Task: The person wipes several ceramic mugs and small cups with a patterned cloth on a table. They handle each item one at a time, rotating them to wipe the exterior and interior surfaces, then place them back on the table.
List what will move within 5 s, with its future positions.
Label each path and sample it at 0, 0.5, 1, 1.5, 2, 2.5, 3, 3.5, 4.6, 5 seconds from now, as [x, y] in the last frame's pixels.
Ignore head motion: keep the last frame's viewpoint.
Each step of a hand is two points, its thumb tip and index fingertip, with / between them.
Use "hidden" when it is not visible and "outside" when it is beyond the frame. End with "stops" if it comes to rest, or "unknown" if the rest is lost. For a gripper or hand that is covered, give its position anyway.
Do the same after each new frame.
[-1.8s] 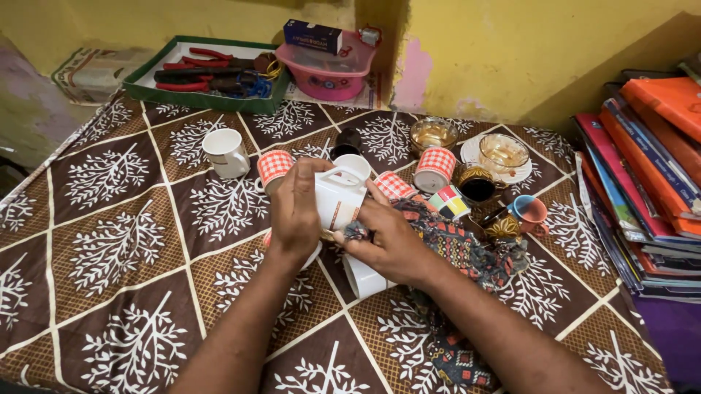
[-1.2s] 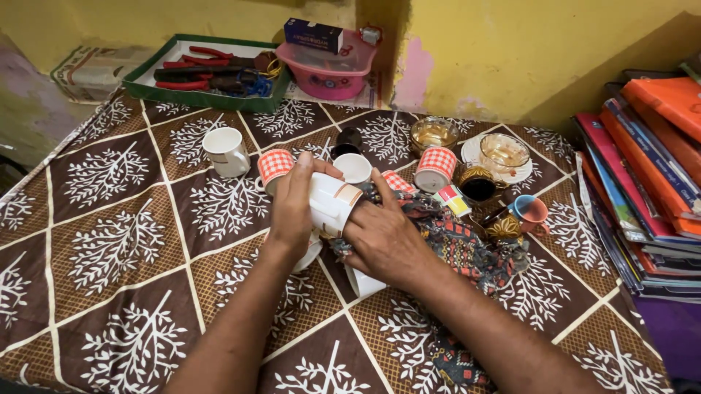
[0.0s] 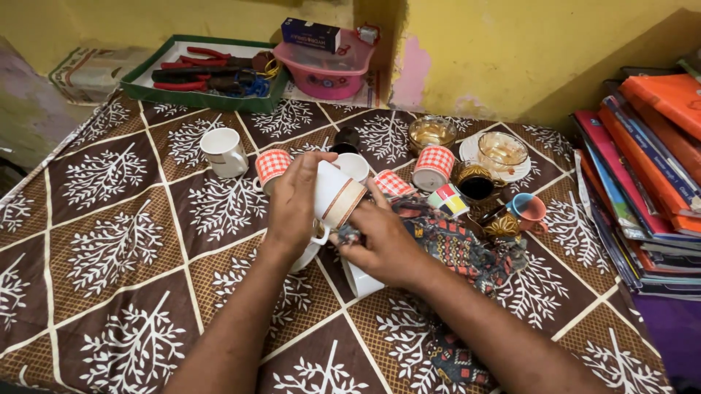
white mug with gold band: [336, 195] [331, 198] [325, 195] [330, 195] [329, 192] [323, 200] [330, 192] [327, 200] [324, 202] [330, 193]
left hand: [308, 157]/[335, 160] [304, 152]/[337, 164] [293, 150]/[333, 162] [298, 156]/[330, 167] [291, 160]/[324, 156] [282, 155]/[321, 169] [286, 162]/[323, 153] [286, 156]/[323, 167] [271, 158]/[320, 170] [282, 157]/[324, 152]
right hand: [336, 247]/[329, 214] [347, 252]/[337, 222] [344, 257]/[331, 214] [316, 259]/[326, 204] [321, 243]/[326, 201] [317, 252]/[321, 215] [327, 241]/[327, 205] [330, 252]/[327, 220] [323, 247]/[319, 215] [336, 245]/[332, 208]

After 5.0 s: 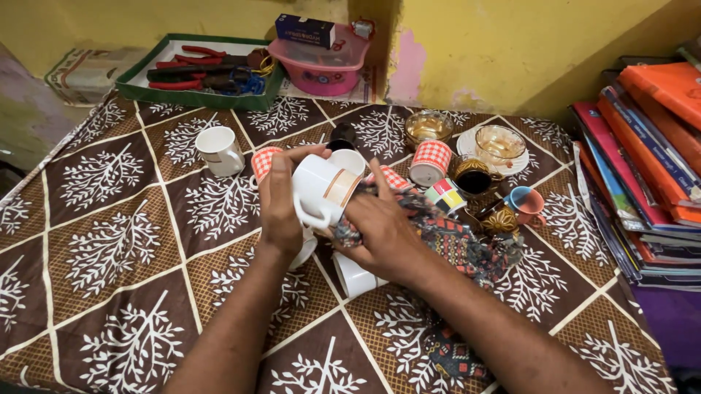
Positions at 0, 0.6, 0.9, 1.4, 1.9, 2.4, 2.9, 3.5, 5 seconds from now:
white mug with gold band: [324, 189] [331, 189] [330, 182] [322, 194] [327, 190] [319, 198] [307, 193] [286, 183] [313, 188]
dark patterned cloth: [441, 244] [441, 241] [442, 241] [440, 242] [443, 242] [440, 247] [432, 247] [391, 239] [432, 253]
left hand: [275, 155]/[318, 148] [297, 159]/[323, 155] [293, 163]/[320, 145] [281, 154]/[316, 159] [280, 156]/[324, 152] [272, 157]/[315, 161] [253, 167]/[295, 156] [220, 158]/[271, 149] [254, 154]/[306, 155]
right hand: [333, 242]/[327, 205] [333, 237]/[325, 203] [341, 235]/[332, 199] [336, 250]/[325, 214] [348, 239]/[331, 205] [333, 243]/[322, 213] [349, 212]/[331, 190] [381, 191]/[360, 182] [352, 223]/[343, 201]

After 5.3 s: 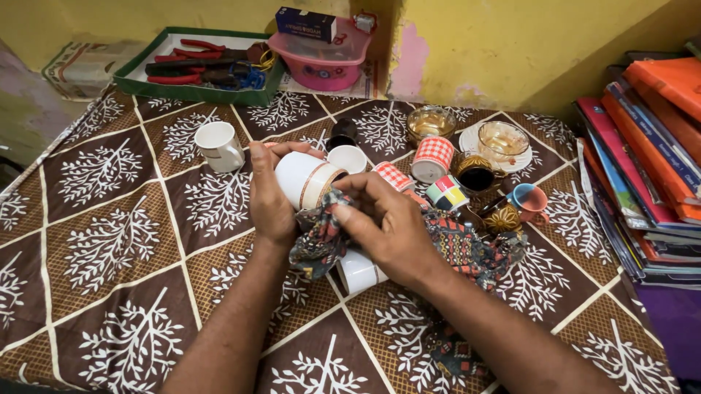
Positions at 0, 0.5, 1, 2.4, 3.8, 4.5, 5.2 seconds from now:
white mug with gold band: [308, 181] [315, 185] [319, 184] [335, 170] [338, 176] [342, 173] [335, 173]
dark patterned cloth: [436, 250] [441, 251] [450, 245] [458, 246] [456, 244] [453, 247] [451, 248]
left hand: [249, 146]/[302, 148] [260, 143]/[312, 151] [271, 139]/[317, 150] [294, 128]/[335, 139] [307, 127]/[345, 150] [302, 133]/[332, 142] [294, 128]/[328, 142]
right hand: [335, 216]/[335, 190] [352, 210]/[354, 189] [341, 240]/[336, 204] [366, 188]/[368, 174] [343, 229]/[338, 191] [339, 212]/[335, 172] [343, 221]/[335, 187]

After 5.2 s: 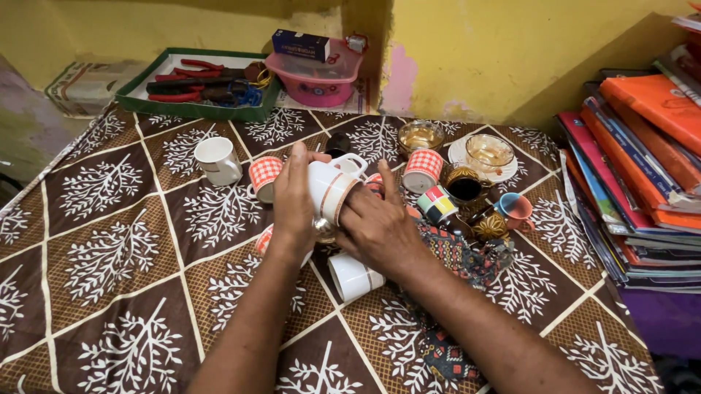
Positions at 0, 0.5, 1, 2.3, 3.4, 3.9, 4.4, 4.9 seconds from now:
left hand: [294, 147]/[325, 159] [301, 156]/[327, 153] [281, 148]/[324, 165] [317, 157]/[340, 151] [290, 156]/[328, 154] [302, 146]/[338, 161] [291, 156]/[330, 153] [302, 148]/[336, 162]
right hand: [339, 234]/[332, 202] [336, 220]/[333, 188] [338, 241]/[332, 211] [347, 223]/[339, 187] [339, 222]/[328, 191] [341, 236]/[338, 210] [342, 232]/[330, 194] [346, 242]/[338, 207]

